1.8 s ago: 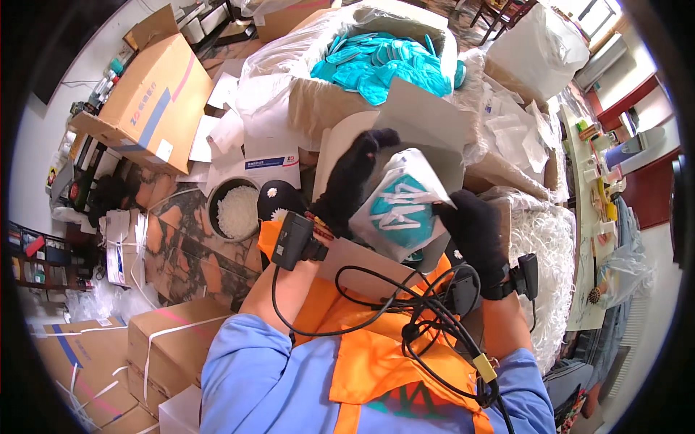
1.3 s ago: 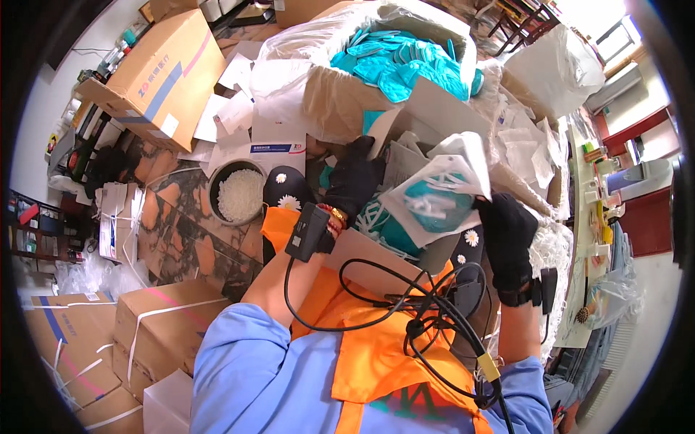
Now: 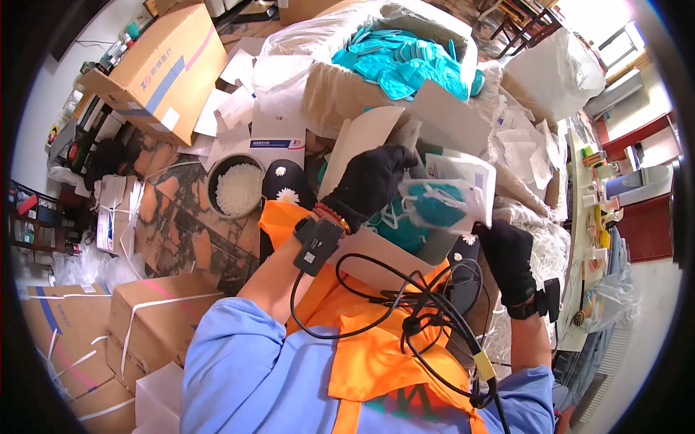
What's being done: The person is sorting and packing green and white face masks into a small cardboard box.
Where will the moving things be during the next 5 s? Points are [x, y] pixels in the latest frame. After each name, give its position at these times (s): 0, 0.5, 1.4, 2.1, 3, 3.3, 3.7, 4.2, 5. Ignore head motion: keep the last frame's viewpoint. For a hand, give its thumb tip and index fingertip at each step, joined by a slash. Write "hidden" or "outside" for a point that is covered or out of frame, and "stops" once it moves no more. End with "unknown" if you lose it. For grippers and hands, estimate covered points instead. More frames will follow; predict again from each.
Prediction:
bunch of white plastic mask wrappers: [447, 195] [461, 191] [461, 208] [494, 220] [491, 192] [490, 193] [485, 196] [477, 198] [469, 201]
teal face mask with white straps: [437, 204] [456, 201] [450, 205] [402, 208] hidden hidden hidden hidden hidden
left hand: [404, 173]/[412, 162] [424, 190]/[414, 176] [423, 177]/[425, 187] [409, 169]/[408, 147] [430, 195]/[435, 188] [439, 185]/[446, 168] [433, 196]/[436, 183] [429, 186]/[438, 168] [428, 180]/[431, 171]
right hand: [481, 230]/[483, 232] [494, 221]/[488, 222] [500, 229]/[496, 219] [529, 249]/[521, 239] [521, 225]/[520, 214] [510, 234]/[511, 223] [504, 237]/[504, 226] [499, 236]/[490, 232] [487, 239]/[482, 232]

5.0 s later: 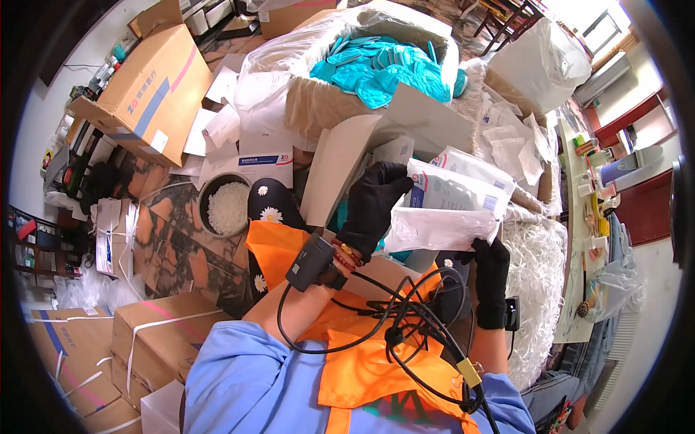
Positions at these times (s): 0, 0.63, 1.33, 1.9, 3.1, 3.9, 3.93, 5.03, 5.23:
bunch of white plastic mask wrappers: [454, 204] [453, 212] [468, 213] [556, 214] hidden hidden hidden hidden hidden
bunch of white plastic mask wrappers: [391, 152] [391, 152] [391, 152] [391, 152] [428, 193] [407, 176] [402, 184] [452, 215] [470, 199]
teal face mask with white straps: hidden hidden hidden [400, 209] [380, 229] [380, 229] [380, 229] hidden hidden
teal face mask with white straps: hidden hidden hidden hidden hidden hidden hidden [402, 222] [419, 177]
left hand: [410, 186]/[412, 177] [419, 202]/[429, 186] [425, 203]/[421, 187] [383, 200]/[385, 185] [421, 178]/[432, 176] [392, 151]/[397, 139] [384, 145]/[388, 134] [414, 200]/[412, 192] [397, 167]/[386, 163]
right hand: [476, 241]/[471, 234] [482, 239]/[477, 226] [458, 235]/[462, 219] [524, 227]/[531, 218] [501, 168]/[501, 160] [431, 214]/[430, 210] [432, 220]/[428, 216] [485, 212]/[481, 208] [508, 210]/[499, 207]

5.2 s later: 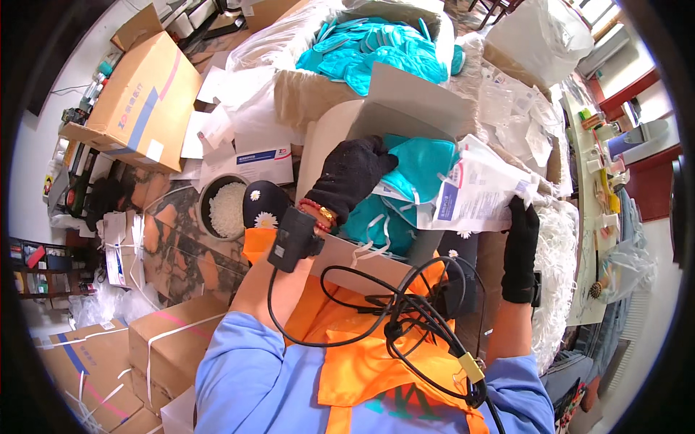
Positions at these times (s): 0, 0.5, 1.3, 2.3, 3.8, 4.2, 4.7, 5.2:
small open cardboard box: [386, 179] [386, 179] [386, 179] [386, 179] [389, 195] [390, 203] [388, 189] [386, 198]
bunch of white plastic mask wrappers: [476, 190] [486, 200] [510, 193] hidden hidden hidden hidden hidden
teal face mask with white straps: hidden [468, 176] [423, 141] hidden hidden hidden hidden hidden
stack of teal face masks: hidden hidden hidden [381, 175] [401, 181] [383, 132] [396, 199] [386, 205]
left hand: [394, 159]/[383, 155] [427, 169]/[426, 146] [392, 144]/[390, 143] [384, 175]/[394, 162] [389, 181]/[387, 155] [365, 143]/[363, 112] [381, 191]/[372, 151] [352, 179]/[344, 159]
right hand: [517, 199]/[507, 196] [516, 220]/[519, 205] [542, 205]/[539, 197] [417, 244]/[413, 223] [415, 296]/[412, 279] [420, 292]/[415, 275] [414, 288]/[413, 273] [423, 295]/[418, 280]

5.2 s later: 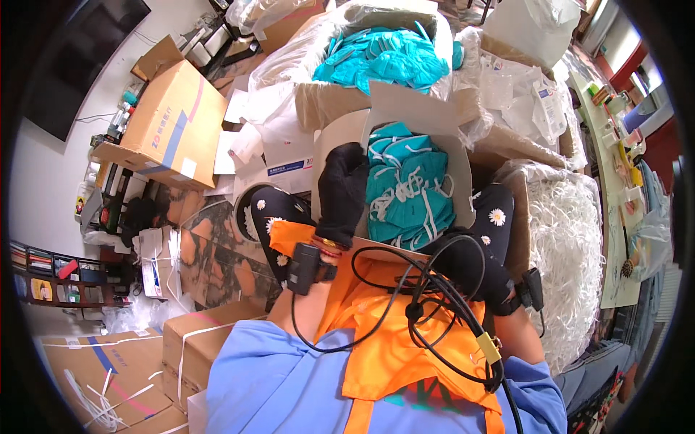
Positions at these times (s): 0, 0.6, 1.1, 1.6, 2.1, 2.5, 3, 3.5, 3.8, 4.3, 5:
stack of teal face masks: [407, 187] [407, 187] [408, 181] [411, 170] [398, 154] [400, 148] [439, 143] [429, 154] [418, 131] [381, 118] [389, 139]
left hand: [368, 165]/[359, 149] [360, 187]/[357, 157] [404, 176]/[376, 129] [400, 176]/[394, 151] [389, 177]/[382, 144] [396, 178]/[393, 146] [393, 166]/[373, 140] [408, 165]/[410, 158] [399, 151]/[408, 153] [375, 140]/[388, 144] [390, 155]/[394, 143]
right hand: [443, 265]/[437, 251] [409, 148]/[397, 132] [436, 170]/[431, 159] [448, 170]/[454, 134] [441, 179]/[443, 171] [444, 161]/[448, 138] [461, 142]/[466, 135] [451, 143]/[446, 129] [452, 149]/[440, 141] [442, 161]/[440, 154] [439, 155]/[441, 154]

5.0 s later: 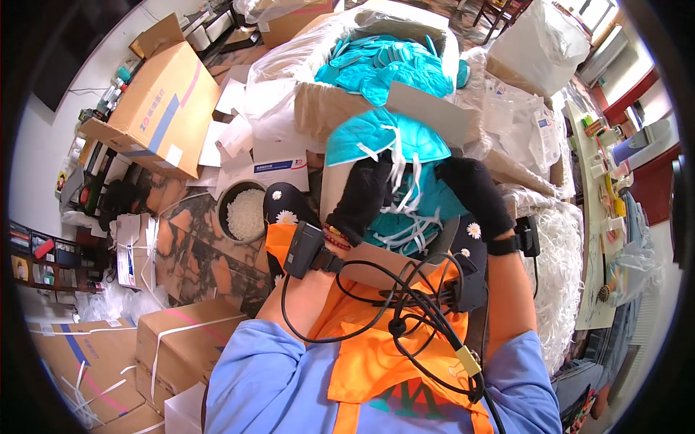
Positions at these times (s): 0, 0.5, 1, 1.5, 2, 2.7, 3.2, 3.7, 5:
stack of teal face masks: [393, 152] [439, 174] [413, 181] [405, 192] [401, 184] [443, 153] [438, 154] [438, 155] [440, 168]
left hand: [391, 169]/[396, 157] [403, 189]/[412, 183] [413, 204]/[423, 198] [403, 194]/[408, 178] [407, 207]/[402, 166] [435, 181]/[435, 174] [432, 186]/[419, 167] [430, 179]/[416, 156] [407, 197]/[415, 188]
right hand: [440, 174]/[441, 172] [462, 163]/[451, 156] [432, 247]/[439, 166] [452, 176]/[447, 171] [399, 223]/[411, 182] [453, 173]/[464, 144] [443, 175]/[458, 151] [449, 180]/[449, 161] [448, 184]/[439, 177]

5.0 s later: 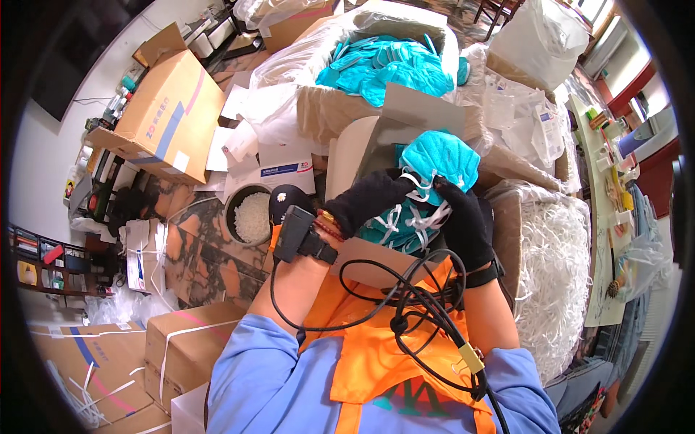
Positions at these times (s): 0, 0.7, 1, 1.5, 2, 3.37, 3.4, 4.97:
stack of teal face masks: [439, 165] [425, 204] [422, 216] [470, 179] [410, 154] [420, 156] [416, 155] [361, 134]
bunch of white elastic straps: [418, 206] [376, 172] [380, 167] [347, 117] hidden hidden hidden hidden
left hand: [407, 196]/[415, 186] [375, 152]/[372, 154] [370, 138]/[368, 146] [325, 84]/[335, 99] [402, 156]/[407, 154] [409, 174]/[419, 168] [407, 171]/[418, 166] [357, 163]/[364, 154]
right hand: [446, 181]/[438, 174] [397, 221]/[411, 202] [401, 243]/[405, 227] [452, 193]/[453, 180] [415, 209]/[433, 175] [421, 190]/[417, 195] [417, 189]/[412, 196] [464, 144]/[461, 132]

